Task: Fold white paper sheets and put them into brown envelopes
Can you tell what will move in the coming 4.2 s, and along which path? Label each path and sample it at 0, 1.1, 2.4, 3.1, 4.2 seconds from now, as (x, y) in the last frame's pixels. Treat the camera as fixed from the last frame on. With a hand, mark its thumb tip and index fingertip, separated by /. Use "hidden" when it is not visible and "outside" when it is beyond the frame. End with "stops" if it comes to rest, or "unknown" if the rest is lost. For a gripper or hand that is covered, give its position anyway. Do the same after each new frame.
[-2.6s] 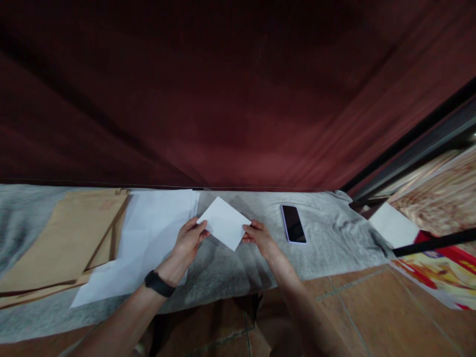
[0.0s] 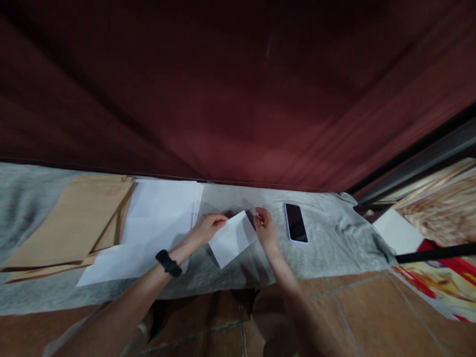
small folded white paper: (233, 238) (230, 228) (228, 228) (232, 227) (232, 243)
left hand: (226, 223)/(230, 225) (220, 214)/(221, 208) (213, 228)/(215, 221) (215, 227)/(215, 224) (218, 244)/(218, 239)
right hand: (255, 216)/(253, 211) (233, 226)/(240, 212) (234, 228)/(237, 214) (239, 232)/(245, 219) (260, 243)/(257, 231)

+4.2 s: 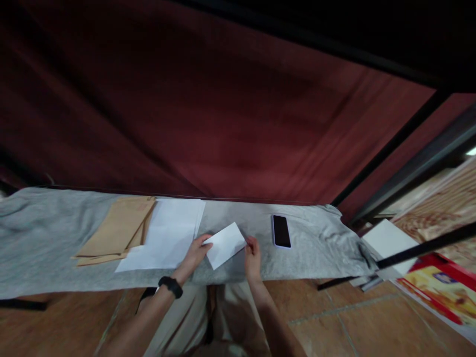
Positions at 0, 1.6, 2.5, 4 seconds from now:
small folded white paper: (225, 245) (226, 233) stops
left hand: (213, 245)/(214, 242) (217, 233)/(218, 235) (213, 239)/(214, 232) (222, 245)/(217, 232)
right hand: (247, 246)/(246, 237) (237, 236)/(231, 234) (232, 240)/(235, 228) (239, 243)/(244, 231)

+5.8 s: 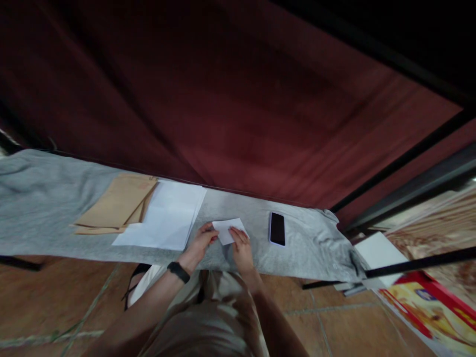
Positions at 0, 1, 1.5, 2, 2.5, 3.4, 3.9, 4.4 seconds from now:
small folded white paper: (230, 231) (245, 233) (235, 237) (238, 237) (245, 241) (250, 239) stops
left hand: (220, 232)/(218, 226) (213, 234)/(216, 229) (182, 245)/(173, 230) (183, 248)/(179, 233) (180, 254)/(190, 240) (190, 258)/(202, 242) (190, 259)/(203, 243) (190, 257)/(200, 245)
right hand: (235, 243)/(229, 231) (252, 242)/(257, 246) (240, 251)/(239, 263) (248, 246)/(250, 250) (253, 248)/(256, 245) (196, 226)/(191, 224) unknown

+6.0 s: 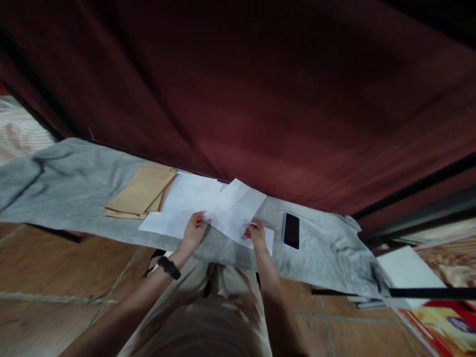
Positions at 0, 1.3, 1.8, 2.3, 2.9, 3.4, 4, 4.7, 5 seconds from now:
white paper sheet: (235, 210) (232, 233) (249, 181) (234, 221) (233, 226) stops
left hand: (206, 222)/(205, 215) (222, 217)/(219, 215) (227, 181)/(221, 180) (211, 223)/(225, 218) (222, 226)/(232, 222) (243, 225)/(245, 214) (223, 246)/(227, 231) (205, 248)/(217, 245) (211, 242)/(218, 241)
right hand: (248, 223)/(250, 221) (254, 226)/(254, 225) (273, 190)/(270, 189) (251, 238)/(247, 226) (252, 257)/(244, 235) (249, 254)/(243, 234) (253, 255)/(244, 236) (253, 257)/(249, 245) (254, 245)/(251, 244)

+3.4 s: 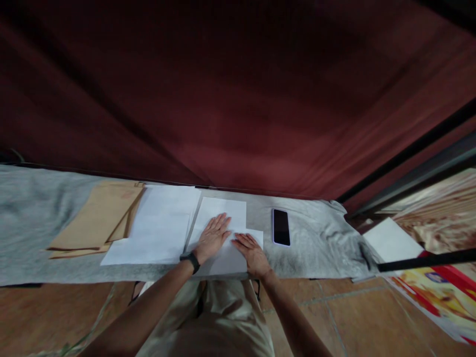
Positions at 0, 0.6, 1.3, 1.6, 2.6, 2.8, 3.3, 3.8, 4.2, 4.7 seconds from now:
left hand: (229, 232)/(230, 220) (209, 261)/(212, 242) (188, 269)/(202, 262) (194, 261)/(203, 257) (197, 228)/(194, 229) (198, 228)/(195, 228) (197, 229)/(197, 224) (222, 229)/(221, 217) (220, 228)/(220, 216) (221, 226)/(217, 213)
right hand: (240, 263)/(231, 243) (243, 263)/(232, 245) (244, 265)/(238, 254) (243, 252)/(240, 251) (244, 226)/(246, 226) (242, 225)/(244, 219) (216, 230)/(219, 218) (219, 230)/(219, 218) (225, 224)/(225, 213) (237, 222)/(240, 212)

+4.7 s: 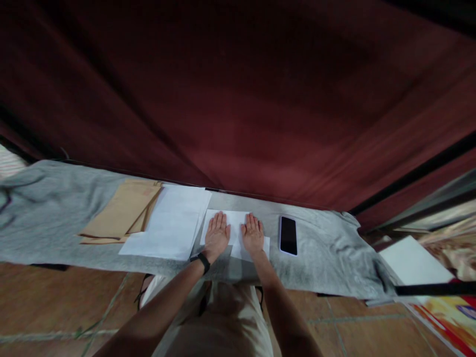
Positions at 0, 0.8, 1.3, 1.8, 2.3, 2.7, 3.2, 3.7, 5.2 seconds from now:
white paper sheet: (228, 227) (229, 227) (228, 227) (229, 228) (228, 228) (228, 227) (226, 227) (228, 227) (219, 241)
left hand: (228, 228)/(226, 216) (224, 230)/(221, 217) (222, 231)/(221, 218) (221, 231)/(217, 219) (219, 234)/(214, 221) (219, 234)/(214, 221) (236, 233)/(235, 220) (219, 235)/(214, 223) (222, 269)/(221, 266)
right hand: (244, 226)/(248, 216) (244, 225)/(247, 215) (228, 227)/(229, 217) (244, 230)/(247, 219) (236, 229)/(238, 218) (231, 231)/(233, 219) (243, 234)/(245, 222) (243, 233)/(245, 221) (227, 262)/(217, 249)

